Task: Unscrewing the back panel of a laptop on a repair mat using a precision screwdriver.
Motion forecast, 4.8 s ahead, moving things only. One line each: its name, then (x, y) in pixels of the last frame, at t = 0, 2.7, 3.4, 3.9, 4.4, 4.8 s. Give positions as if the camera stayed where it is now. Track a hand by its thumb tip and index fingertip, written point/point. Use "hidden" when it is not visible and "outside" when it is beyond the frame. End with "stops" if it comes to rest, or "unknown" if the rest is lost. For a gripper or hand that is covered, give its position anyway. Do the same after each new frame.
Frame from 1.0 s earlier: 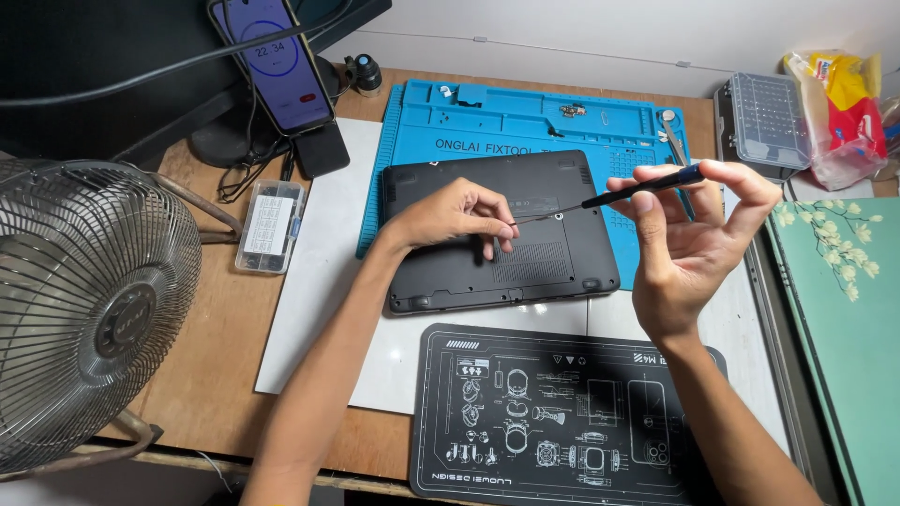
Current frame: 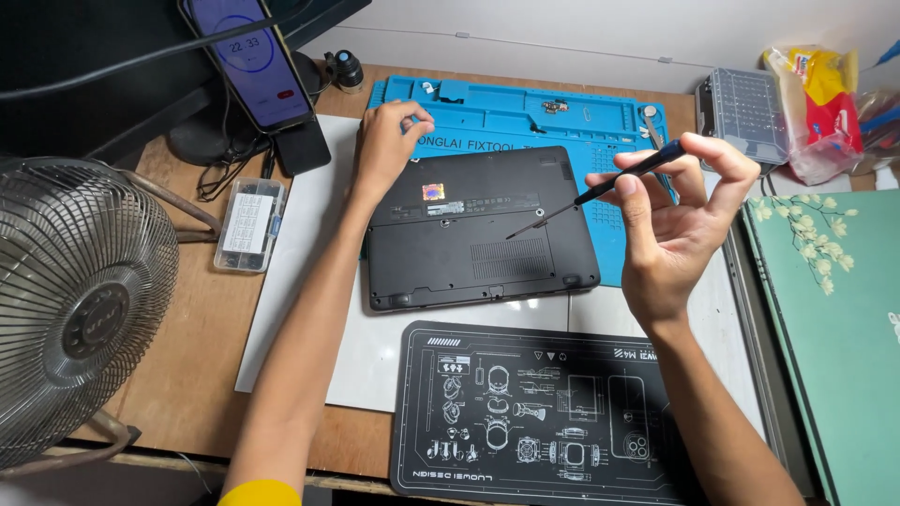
black and blue precision screwdriver: (607, 184) (589, 246) (590, 254) (591, 263) stops
right hand: (628, 177)/(685, 154) (566, 257)/(586, 229) (563, 260)/(587, 237) (566, 264)/(587, 245) (569, 268)/(587, 252) (572, 266)/(589, 261)

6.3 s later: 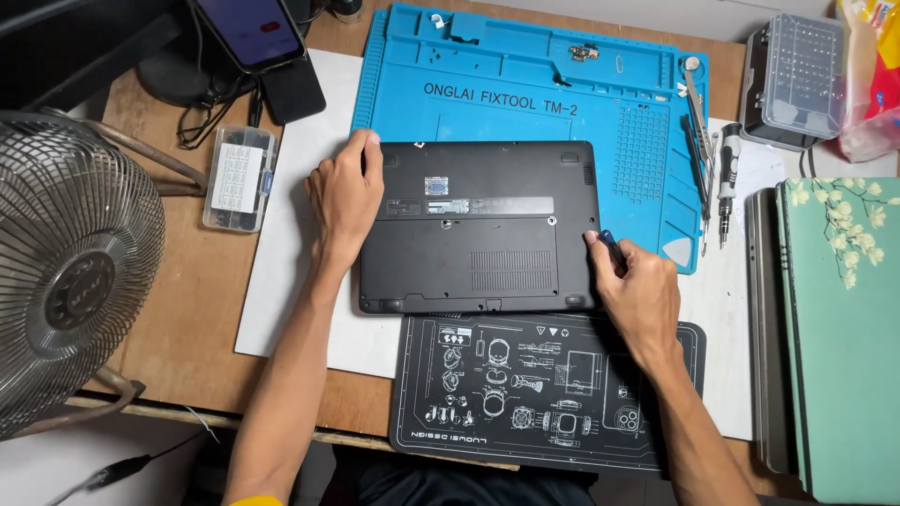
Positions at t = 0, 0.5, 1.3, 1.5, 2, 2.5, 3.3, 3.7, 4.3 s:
black and blue precision screwdriver: (613, 250) (628, 218) (463, 299) (471, 304) (462, 321) (468, 309) (457, 325) stops
left hand: (372, 138)/(376, 148) (369, 137)/(371, 140) (369, 138)/(375, 156) (368, 139)/(375, 156) (367, 140)/(369, 160) (369, 142)/(372, 158) (376, 145)/(383, 160) (384, 151)/(391, 164) (388, 152)/(391, 168)
right hand: (593, 240)/(616, 288) (626, 230)/(607, 203) (459, 310)/(480, 294) (461, 314)/(489, 300) (453, 342)/(484, 326) (468, 328)/(492, 316) (454, 355)/(474, 335) (465, 335)/(475, 330) (459, 346)/(479, 333)

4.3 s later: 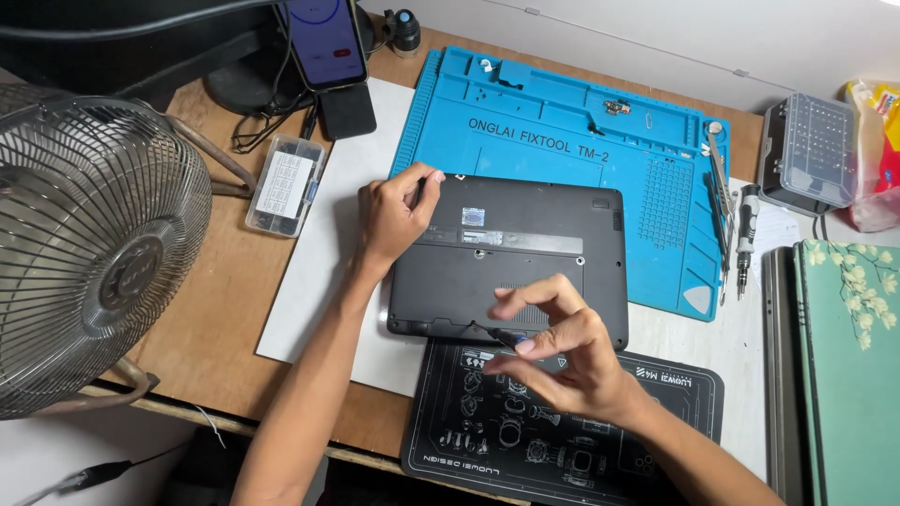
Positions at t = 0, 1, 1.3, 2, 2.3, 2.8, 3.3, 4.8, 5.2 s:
black and blue precision screwdriver: (505, 336) (503, 338) (499, 338) (502, 335) (500, 327) (500, 322) (497, 328) (500, 319) (517, 299)
left hand: (437, 175)/(436, 190) (436, 178)/(445, 188) (437, 177)/(442, 189) (437, 177)/(442, 190) (436, 177)/(442, 189) (434, 174)/(447, 186) (442, 177)/(453, 188) (468, 224)/(475, 225) (455, 299)/(478, 291)
right hand: (501, 361)/(531, 347) (499, 347)/(517, 342) (493, 361)/(514, 350) (503, 348)/(520, 344) (500, 355)/(516, 341) (506, 337)/(513, 329) (498, 343)/(506, 330) (503, 332)/(514, 318) (528, 310)/(557, 290)

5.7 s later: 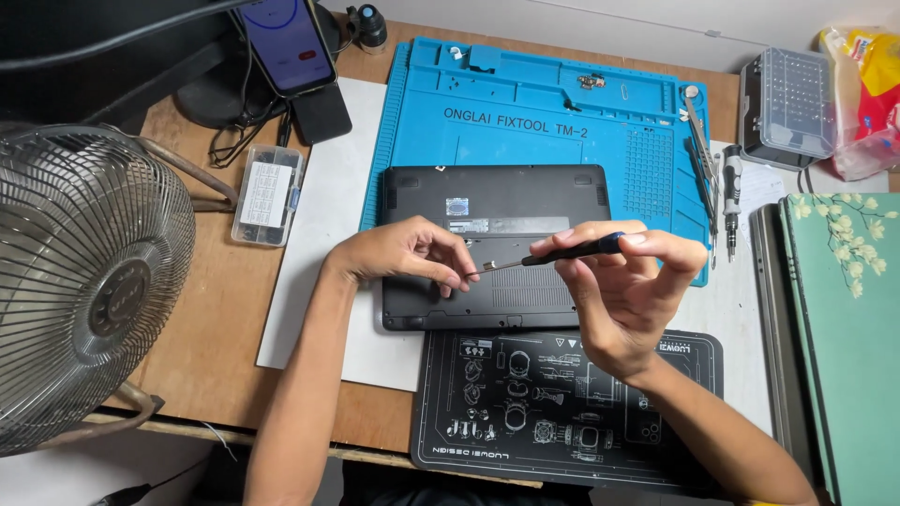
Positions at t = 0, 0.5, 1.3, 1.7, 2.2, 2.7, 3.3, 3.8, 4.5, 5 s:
black and blue precision screwdriver: (560, 254) (579, 241) (563, 239) (541, 241) (535, 252) (538, 242) (617, 189) (612, 204) (625, 214) (625, 205)
left hand: (458, 286)/(474, 280) (469, 270)/(462, 267) (476, 269)/(471, 267) (480, 162)/(480, 157) (464, 90)/(470, 85) (441, 120)/(453, 108) (428, 166)/(441, 161) stops
right hand: (570, 261)/(629, 248) (590, 252)/(655, 240) (572, 247)/(627, 225) (546, 247)/(577, 222) (536, 264)/(556, 243) (539, 256)/(567, 233) (629, 191)/(677, 170) (625, 206)/(661, 182) (632, 216)/(686, 196) (652, 197)/(683, 186)

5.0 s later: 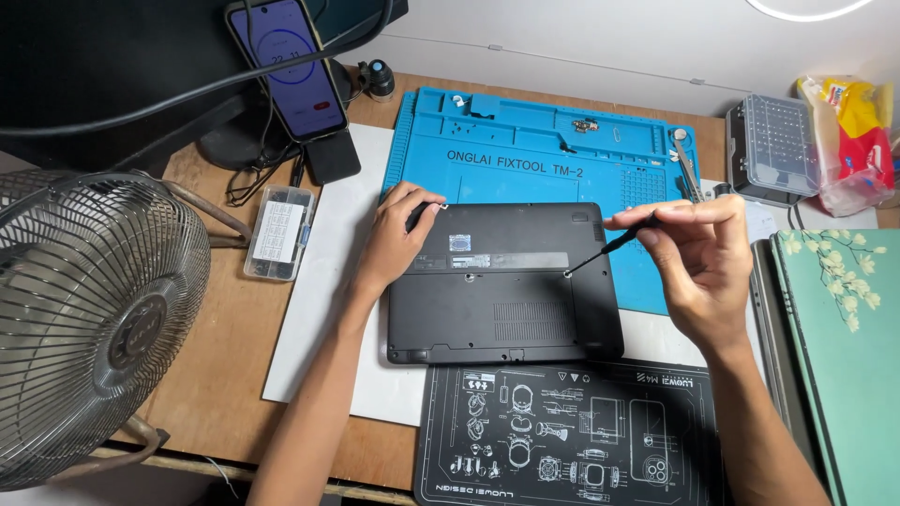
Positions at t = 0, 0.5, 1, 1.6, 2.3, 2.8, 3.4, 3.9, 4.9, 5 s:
left hand: (433, 205)/(445, 203) (433, 205)/(444, 204) (434, 205)/(445, 204) (432, 206)/(443, 204) (430, 209)/(441, 205) (432, 211)/(442, 205) (490, 251)/(494, 248) (522, 288)/(528, 270) (518, 278)/(515, 276) (518, 278)/(515, 276)
right hand: (644, 234)/(672, 225) (639, 233)/(683, 224) (636, 243)/(666, 227) (639, 237)/(667, 222) (627, 243)/(661, 231) (624, 246)/(657, 222) (628, 231)/(658, 205) (646, 242)/(700, 227) (635, 255)/(693, 243) (632, 258)/(692, 246)

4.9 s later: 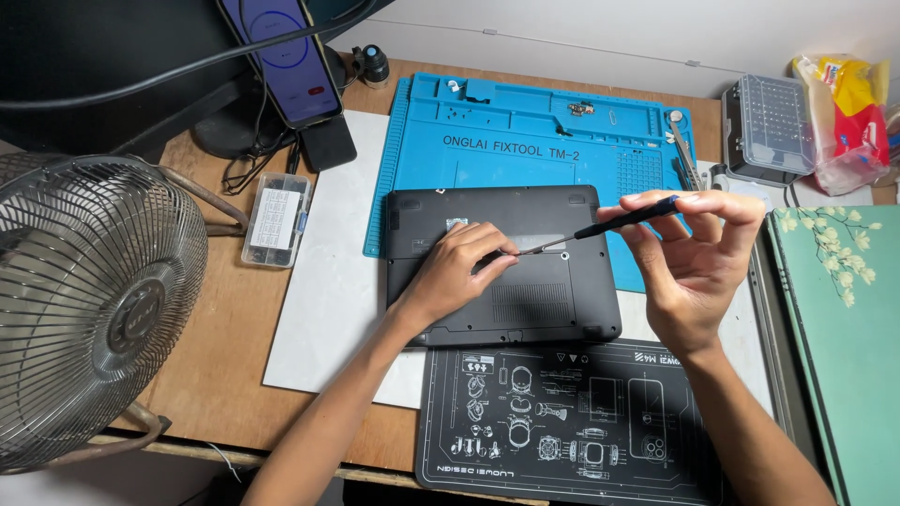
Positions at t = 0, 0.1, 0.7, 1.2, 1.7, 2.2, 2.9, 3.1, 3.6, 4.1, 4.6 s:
black and blue precision screwdriver: (609, 225) (609, 226) (596, 240) (522, 306) (487, 322) (479, 316) (480, 317) (491, 316) (491, 314) (472, 294) (392, 236)
left hand: (515, 260)/(512, 258) (515, 260)/(512, 258) (476, 224)/(480, 209) (431, 189)/(434, 195) (431, 186)/(432, 191) (431, 187)/(432, 191) (431, 189)/(432, 191) (431, 190)/(432, 191) (430, 190)/(433, 190) (412, 176)/(425, 181) (390, 168)/(409, 172)
right hand: (630, 229)/(688, 214) (627, 232)/(686, 217) (610, 248)/(673, 232) (537, 315)/(572, 293) (491, 333)/(513, 314) (485, 323)/(500, 306) (484, 326)/(501, 307) (493, 320)/(509, 304) (495, 322)/(511, 299) (482, 303)/(500, 268) (402, 243)/(406, 214)

